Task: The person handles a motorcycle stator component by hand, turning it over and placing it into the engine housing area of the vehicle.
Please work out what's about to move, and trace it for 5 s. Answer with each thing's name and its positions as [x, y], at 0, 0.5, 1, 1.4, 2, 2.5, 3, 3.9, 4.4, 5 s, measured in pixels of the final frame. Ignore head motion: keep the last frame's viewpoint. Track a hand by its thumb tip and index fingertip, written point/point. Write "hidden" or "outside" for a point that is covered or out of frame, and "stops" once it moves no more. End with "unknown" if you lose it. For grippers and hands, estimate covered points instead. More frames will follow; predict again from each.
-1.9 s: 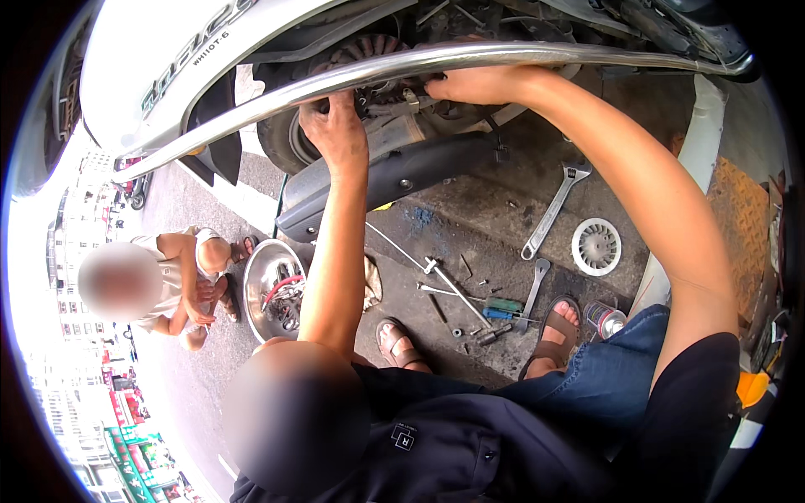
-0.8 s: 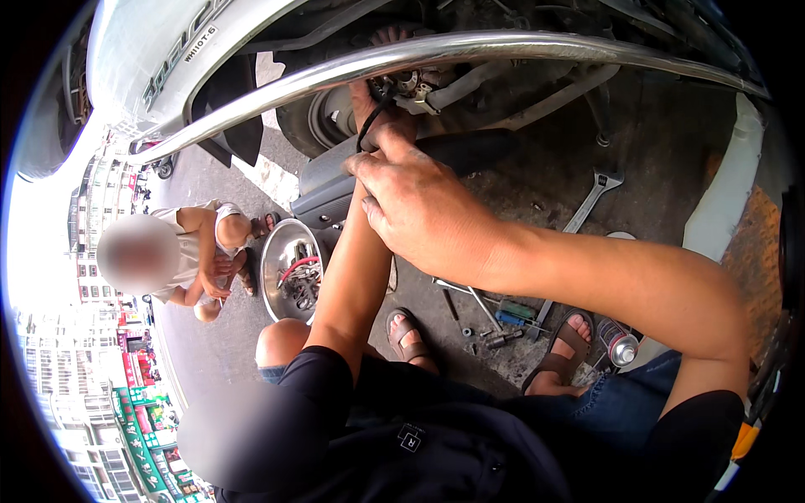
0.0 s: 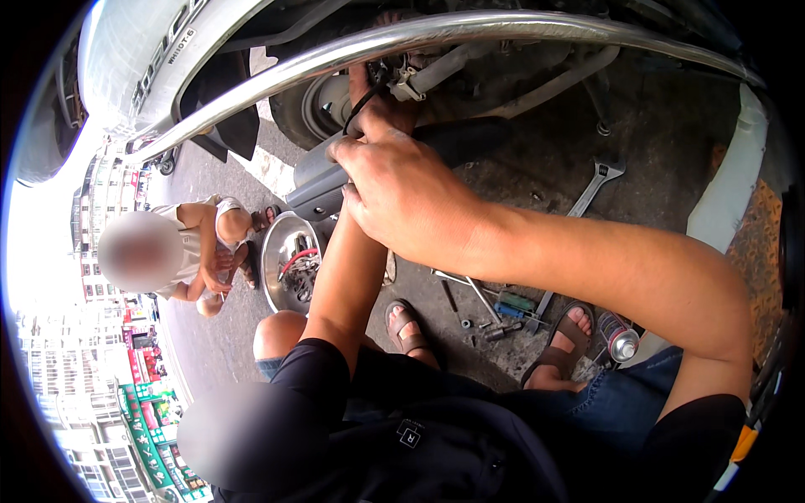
motorcycle stator coil with attached cable: [402, 63] [398, 69] [431, 54] [452, 55] [460, 69] [454, 69] [468, 58] [433, 47] [430, 56] [441, 68]
left hand: [344, 53]/[379, 38] [364, 54]/[392, 48] [389, 26]/[400, 28] [379, 37]/[422, 31] [395, 34]/[434, 54] [393, 31]/[429, 56] [416, 32]/[420, 24] [390, 18]/[431, 25] [401, 31]/[436, 41] [448, 90]/[442, 59]
right hand: [352, 187]/[343, 147] [405, 136]/[402, 112] [425, 67]/[414, 11] [439, 75]/[431, 18] [444, 85]/[424, 33] [436, 86]/[423, 31] [434, 72]/[426, 22] [414, 60]/[414, 18] [421, 41]/[433, 25] [438, 57]/[430, 18]

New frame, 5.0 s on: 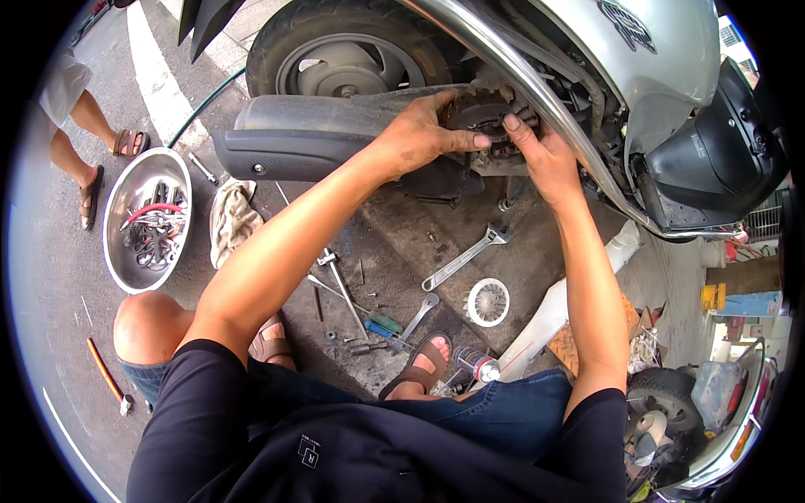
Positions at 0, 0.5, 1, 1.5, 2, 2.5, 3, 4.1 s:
motorcycle stator coil with attached cable: [487, 122] [517, 174] [537, 199] [566, 213] [569, 218] [572, 216] [598, 250] [529, 192]
left hand: [489, 144]/[474, 108] [486, 186]/[517, 134] [516, 226]/[537, 162] [545, 242]/[574, 176] [542, 239]/[577, 183] [550, 245]/[584, 181] [562, 258]/[615, 205] [522, 242]/[540, 167]
right hand: [506, 120]/[512, 87] [503, 200]/[534, 144] [517, 229]/[562, 176] [541, 241]/[596, 189] [547, 243]/[597, 190] [551, 238]/[605, 198] [570, 262]/[626, 220] [540, 231]/[572, 182]

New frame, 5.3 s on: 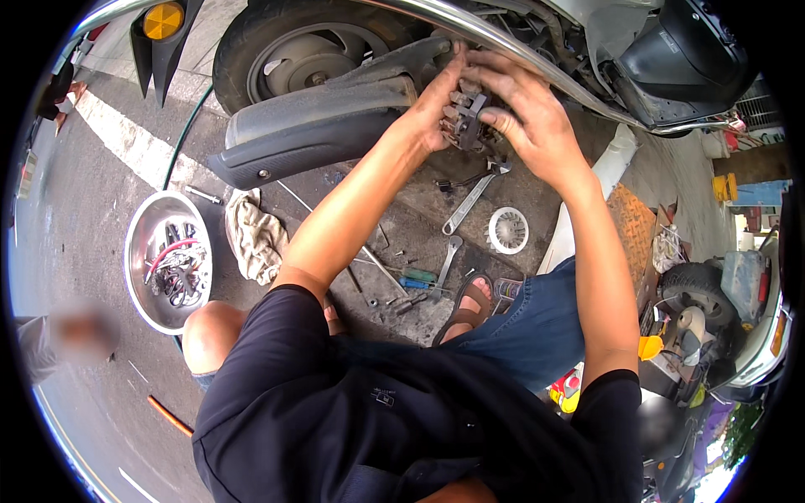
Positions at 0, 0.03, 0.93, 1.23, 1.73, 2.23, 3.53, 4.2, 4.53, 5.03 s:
motorcycle stator coil with attached cable: [468, 117] [463, 114] [460, 101] [472, 109] [471, 123] [480, 134] [474, 151] [477, 127] [477, 123] [490, 117]
left hand: [457, 51]/[487, 61] [451, 49]/[486, 60] [436, 53]/[450, 69] [460, 64]/[487, 61] [453, 82]/[470, 77] [459, 92]/[479, 89] [467, 81]/[484, 91] [467, 77]/[483, 82] [451, 56]/[478, 61] [470, 53]/[495, 72]
right hand: [482, 113]/[473, 72] [481, 102]/[475, 62] [475, 33]/[453, 33] [490, 30]/[456, 56] [520, 58]/[457, 75] [529, 73]/[468, 83] [512, 70]/[452, 94] [511, 46]/[457, 64] [506, 56]/[456, 79] [516, 48]/[497, 66]

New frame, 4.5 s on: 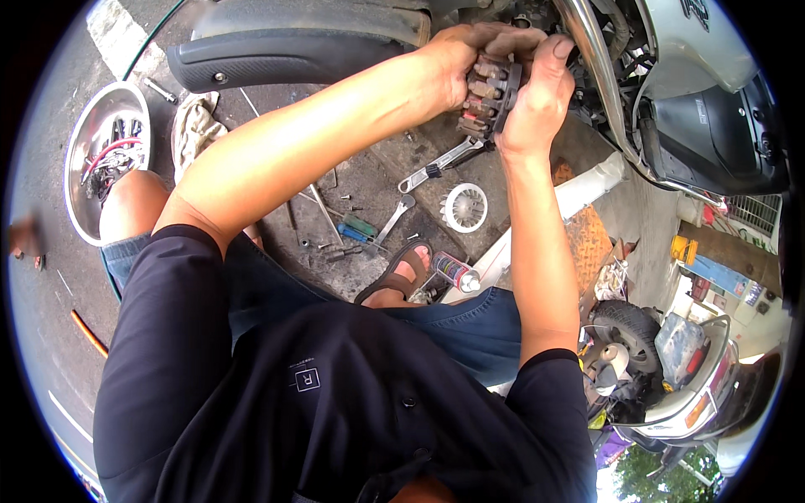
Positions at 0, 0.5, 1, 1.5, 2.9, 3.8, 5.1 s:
motorcycle stator coil with attached cable: [489, 97] [506, 96] [488, 108] [490, 115] [487, 161] [486, 94] [461, 79]
left hand: [489, 18]/[517, 36] [514, 23]/[533, 54] [478, 43]/[508, 51] [477, 63]/[488, 68] [492, 96]/[504, 95] [486, 31]/[514, 46] [461, 21]/[487, 42]
right hand: [567, 46]/[491, 42] [572, 43]/[542, 50] [568, 63]/[510, 46] [570, 76]/[517, 56] [558, 103]/[489, 99] [569, 53]/[497, 21] [506, 18]/[482, 18]

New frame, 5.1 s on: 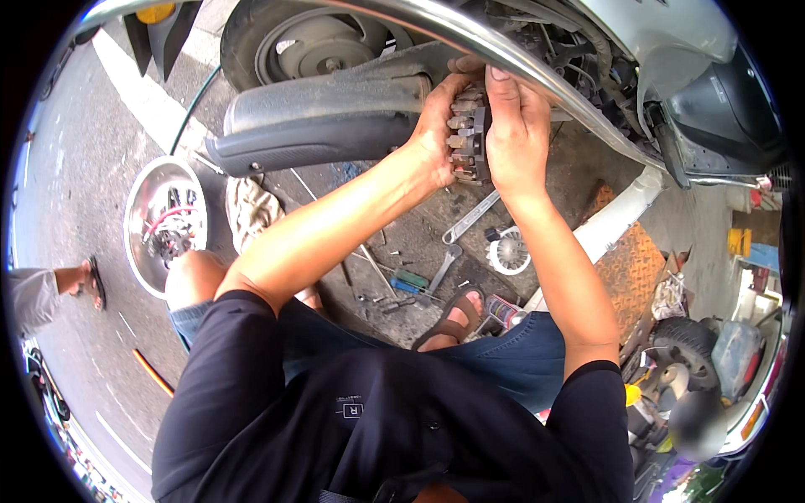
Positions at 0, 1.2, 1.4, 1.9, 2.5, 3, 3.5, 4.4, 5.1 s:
motorcycle stator coil with attached cable: [469, 133] [496, 141] [495, 144] [500, 142] [498, 135] [510, 123] [521, 136] [526, 128] [563, 151]
left hand: [460, 71]/[490, 86] [476, 79]/[483, 96] [479, 165]/[473, 102] [474, 169]/[491, 108] [484, 165]/[494, 99] [495, 161]/[482, 81] [514, 135]/[505, 103] [512, 64]/[524, 89] [551, 102]/[552, 127]
right hand: [492, 65]/[472, 69] [514, 168]/[510, 156] [509, 176]/[517, 153] [508, 182]/[543, 147] [493, 168]/[542, 138] [510, 155]/[546, 135] [548, 149]/[528, 139] [568, 154]/[526, 174] [550, 182]/[594, 151]

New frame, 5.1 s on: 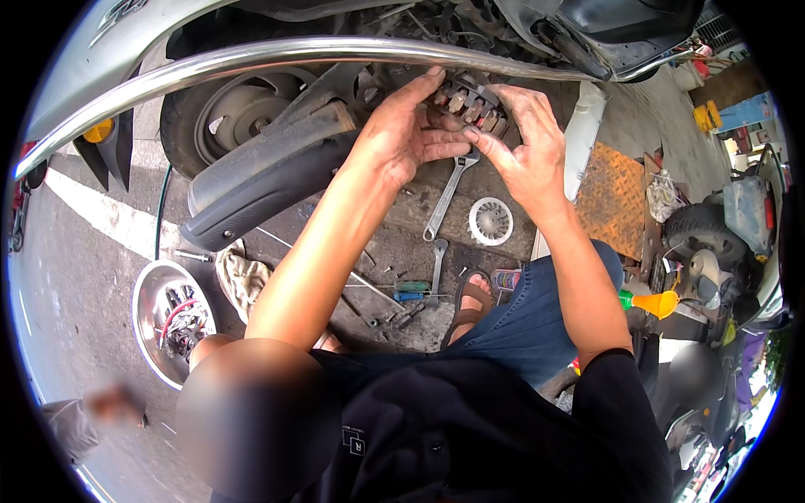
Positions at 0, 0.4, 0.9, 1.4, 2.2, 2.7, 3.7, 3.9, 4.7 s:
motorcycle stator coil with attached cable: [469, 106] [471, 105] [446, 122] [414, 107] [390, 111] [374, 121] [379, 109] [399, 105] [429, 127]
left hand: [436, 71]/[454, 92] [434, 69]/[456, 90] [411, 60]/[436, 75] [350, 53]/[383, 62] [327, 60]/[365, 52] [355, 77]/[378, 73] [365, 48]/[397, 59] [367, 44]/[400, 36] [402, 78]/[427, 76]
right hand: [470, 137]/[493, 90] [473, 136]/[497, 90] [442, 149]/[466, 102] [404, 130]/[432, 94] [392, 131]/[408, 100] [380, 153]/[376, 102] [354, 119]/[370, 64] [391, 13]/[368, 38] [425, 39]/[383, 65]

